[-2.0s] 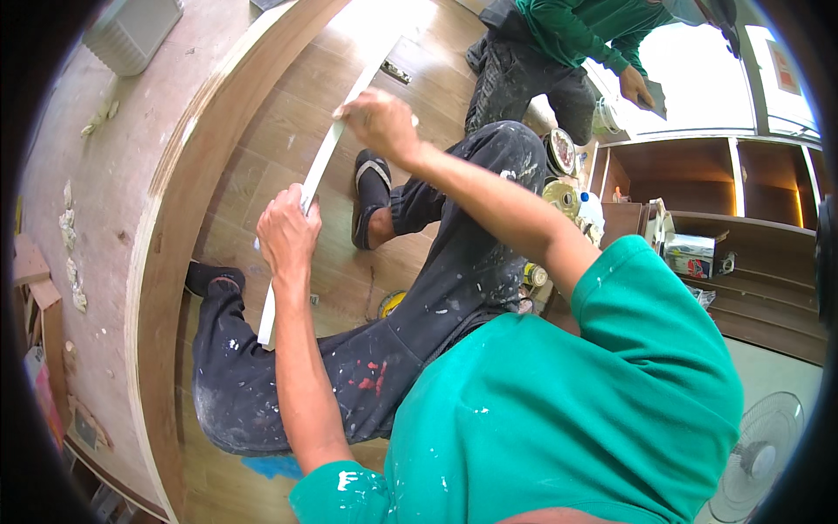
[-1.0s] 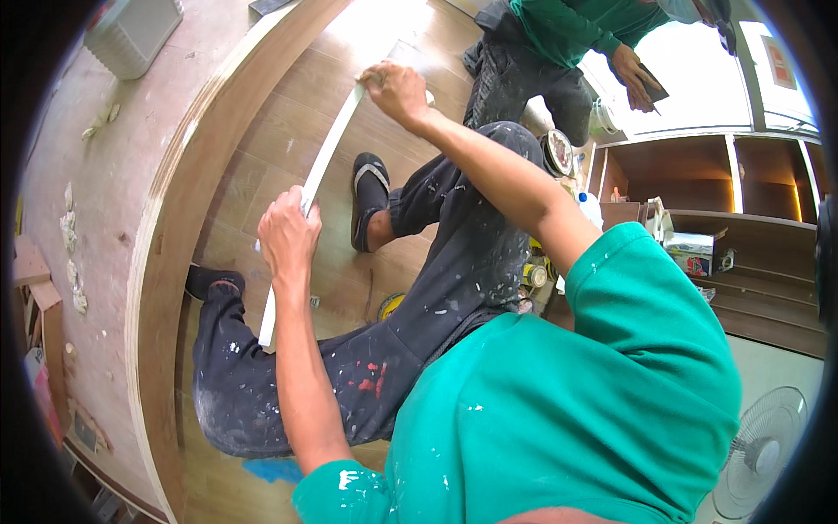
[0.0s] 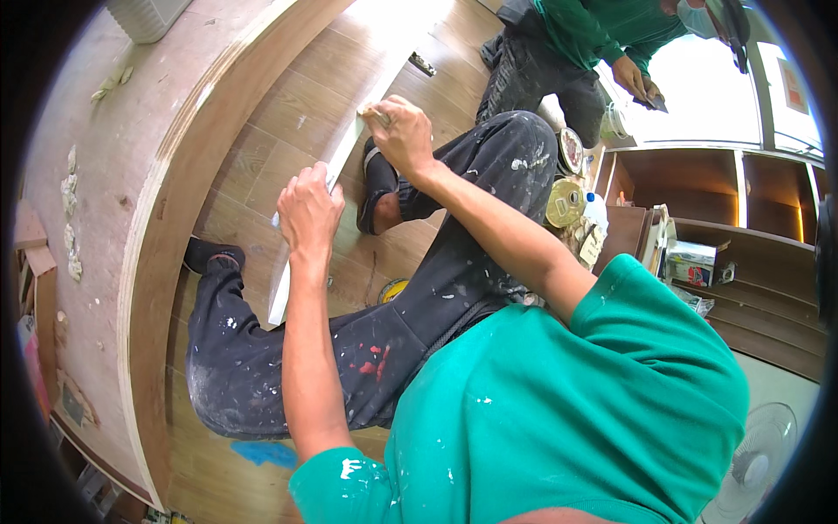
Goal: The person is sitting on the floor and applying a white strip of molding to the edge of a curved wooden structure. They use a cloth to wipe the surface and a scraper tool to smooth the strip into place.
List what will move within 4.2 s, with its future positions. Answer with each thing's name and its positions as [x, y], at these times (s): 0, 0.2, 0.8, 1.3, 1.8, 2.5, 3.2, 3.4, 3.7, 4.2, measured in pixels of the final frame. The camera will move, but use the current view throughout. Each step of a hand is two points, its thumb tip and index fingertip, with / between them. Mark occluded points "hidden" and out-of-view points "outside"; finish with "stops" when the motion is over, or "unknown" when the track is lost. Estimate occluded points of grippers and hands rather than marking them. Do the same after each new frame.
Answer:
white cabinet door panel with hinges: [348, 141] [351, 129] [352, 131] [345, 144] [361, 118] [351, 110] [355, 99] [363, 91] [360, 105] [353, 119]
off-white cloth rag: [369, 111] [348, 144] [357, 143] [364, 120] [406, 55] [342, 172] [367, 107] [353, 110] [386, 67] [376, 79]
left hand: [331, 181]/[321, 177] [329, 184]/[319, 179] [335, 188]/[324, 181] [333, 186]/[324, 177] [331, 188]/[321, 182] [323, 175]/[310, 173] [317, 179]/[304, 173] [322, 181]/[310, 177] stops
right hand: [364, 116]/[362, 111] [351, 143]/[350, 138] [356, 141]/[356, 137] [356, 133]/[357, 129] [402, 56]/[400, 54] [354, 176]/[344, 167] [362, 114]/[361, 108] [354, 114]/[353, 110] [383, 72]/[382, 70] [381, 76]/[379, 75]

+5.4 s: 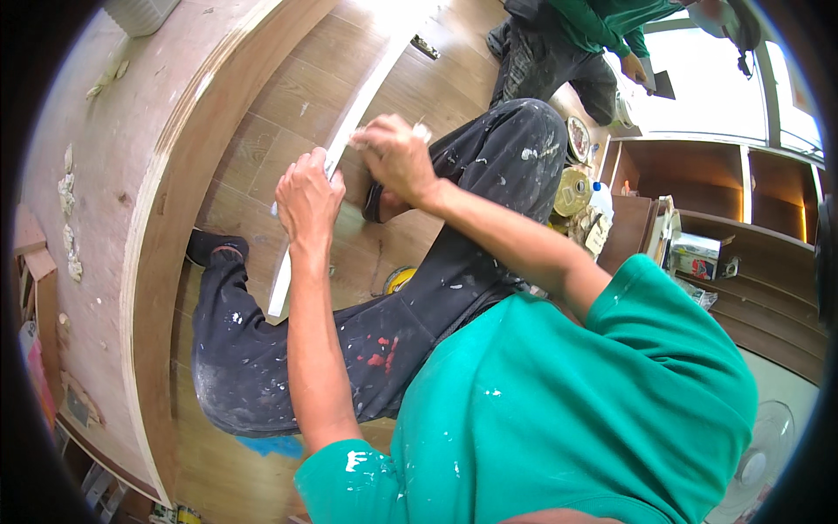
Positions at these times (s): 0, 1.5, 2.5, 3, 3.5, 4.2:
white cabinet door panel with hinges: [347, 127] [341, 125] [334, 135] [332, 140] [325, 162] [364, 95]
off-white cloth rag: [419, 132] [367, 110] [353, 103] [409, 110] [332, 127] [335, 141]
light blue scraper knife: [275, 208] [269, 207] [260, 240] [252, 329] [193, 304] [114, 261]
left hand: [331, 168]/[322, 166] [330, 164]/[316, 160] [317, 191]/[301, 187] [278, 264]/[264, 258] [280, 262]/[263, 256] [128, 238]/[100, 234]
right hand: [360, 149]/[355, 143] [362, 118]/[359, 114] [349, 113]/[346, 105] [345, 97]/[349, 84] [306, 185]/[280, 178] [315, 215]/[302, 210]

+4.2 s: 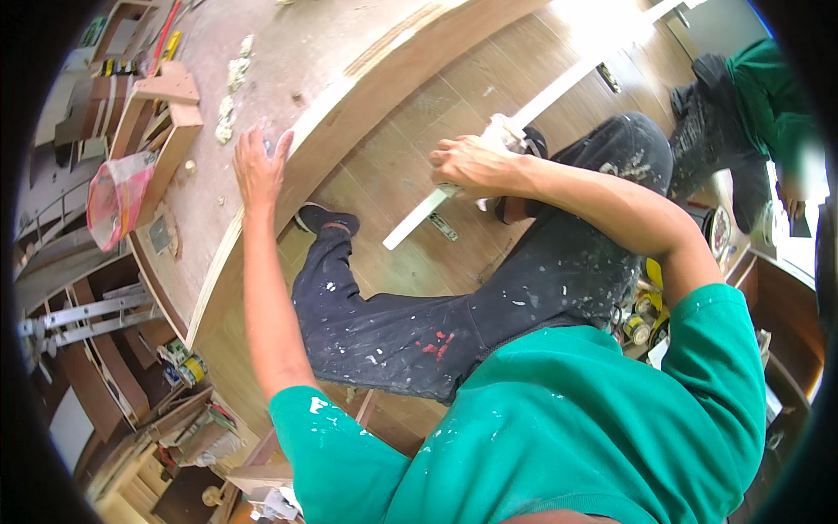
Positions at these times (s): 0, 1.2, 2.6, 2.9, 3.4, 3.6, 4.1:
white cabinet door panel with hinges: [537, 105] [512, 130] [517, 137] [501, 148] [494, 152] [510, 148] [498, 153]
off-white cloth rag: [499, 135] [529, 130] [544, 142] [527, 156] [520, 163] [533, 160] [520, 168]
left hand: [287, 134]/[262, 120] [409, 201]/[408, 195] [408, 212]/[405, 203] stops
right hand: [458, 189]/[449, 180] [512, 124]/[491, 118] [523, 140]/[510, 139] [505, 151]/[491, 150] [506, 154]/[485, 152] [510, 150]/[495, 149] [501, 158]/[485, 157]

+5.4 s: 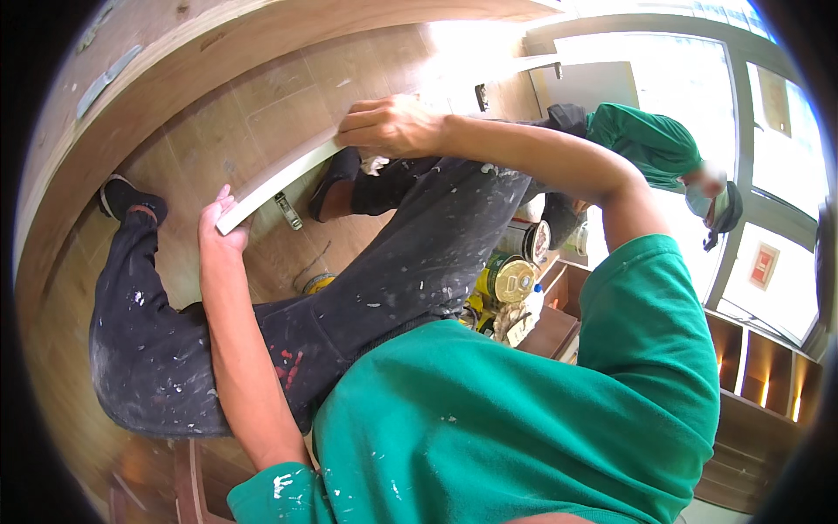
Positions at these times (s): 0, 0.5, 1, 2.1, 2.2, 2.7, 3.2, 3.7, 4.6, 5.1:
white cabinet door panel with hinges: [331, 147] [319, 147] [317, 147] [341, 136] [320, 146] [377, 115] [342, 133] stops
off-white cloth rag: [375, 162] [364, 165] [361, 164] [380, 157] [364, 166] [429, 117] [395, 134] [389, 142] [384, 146] [380, 146]
left hand: [227, 199]/[227, 185] [225, 195]/[225, 183] [224, 195]/[222, 184] [230, 193]/[226, 181] [227, 195]/[223, 183] [224, 195]/[223, 183] [212, 206]/[212, 194] [212, 206]/[212, 194] [217, 200]/[217, 189] [221, 198]/[219, 187]
right hand: [355, 151]/[337, 143] [358, 148]/[338, 141] [353, 146]/[335, 141] [367, 140]/[353, 135] [352, 150]/[336, 143] [415, 97]/[407, 90] [390, 129]/[370, 118] [379, 129]/[359, 122] stops

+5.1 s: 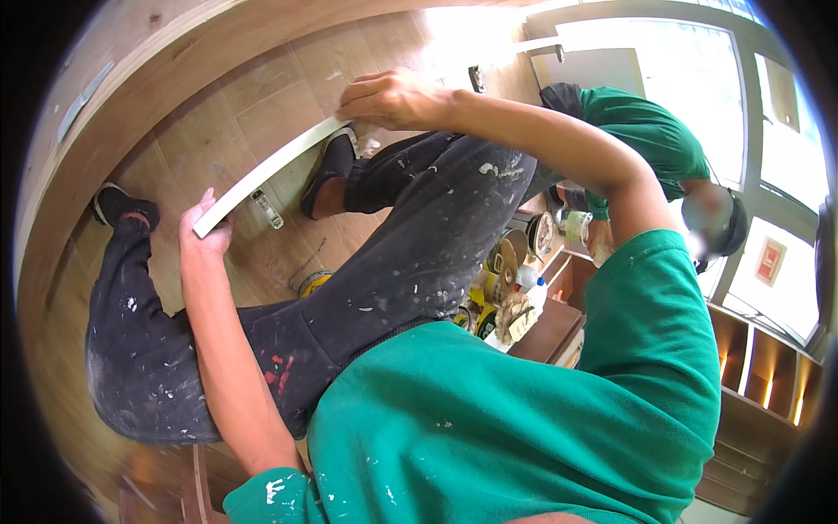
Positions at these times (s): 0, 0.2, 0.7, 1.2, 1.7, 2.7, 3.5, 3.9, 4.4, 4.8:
white cabinet door panel with hinges: [333, 124] [348, 118] [280, 163] [282, 161] [297, 150] [351, 108] [343, 117] [343, 117] [291, 149] [287, 152]
off-white cloth rag: [369, 140] [382, 131] [319, 177] [318, 179] [328, 171] [387, 120] [376, 135] [374, 137] [324, 172] [312, 182]
right hand: [361, 121]/[345, 116] [370, 118]/[355, 113] [302, 159]/[283, 155] [307, 160]/[290, 155] [313, 156]/[299, 153] [394, 111]/[370, 99] [374, 128]/[350, 125] [374, 128]/[349, 123] [314, 163]/[288, 163] [306, 169]/[286, 166]

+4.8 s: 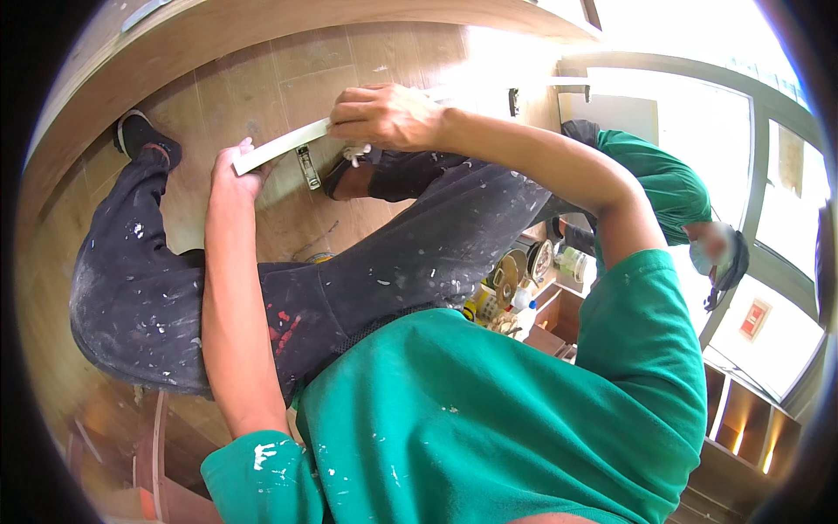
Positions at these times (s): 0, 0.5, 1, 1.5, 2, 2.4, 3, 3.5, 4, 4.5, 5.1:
white cabinet door panel with hinges: [322, 128] [315, 124] [329, 118] [319, 121] [332, 117] [281, 140] [405, 99] [403, 99] [343, 113] stops
off-white cloth rag: [356, 153] [349, 151] [357, 151] [344, 153] [356, 152] [323, 169] [328, 90] [342, 99] [375, 136] [383, 139] [375, 123]
left hand: [247, 142]/[250, 135] [248, 139]/[253, 134] [249, 133]/[260, 137] [252, 131]/[263, 135] [252, 132]/[262, 134] [255, 131]/[258, 129] [259, 129]/[267, 127] [263, 133]/[272, 129] [254, 133]/[262, 131] [245, 136]/[252, 138] [244, 136]/[255, 137]
right hand: [353, 140]/[336, 132] [349, 138]/[329, 131] [351, 139]/[335, 132] [344, 140]/[331, 132] [351, 137]/[336, 129] [308, 158]/[285, 150] [304, 173]/[258, 166] [316, 174]/[264, 163] [371, 130]/[348, 126] [377, 115]/[355, 104] [356, 97]/[361, 75]

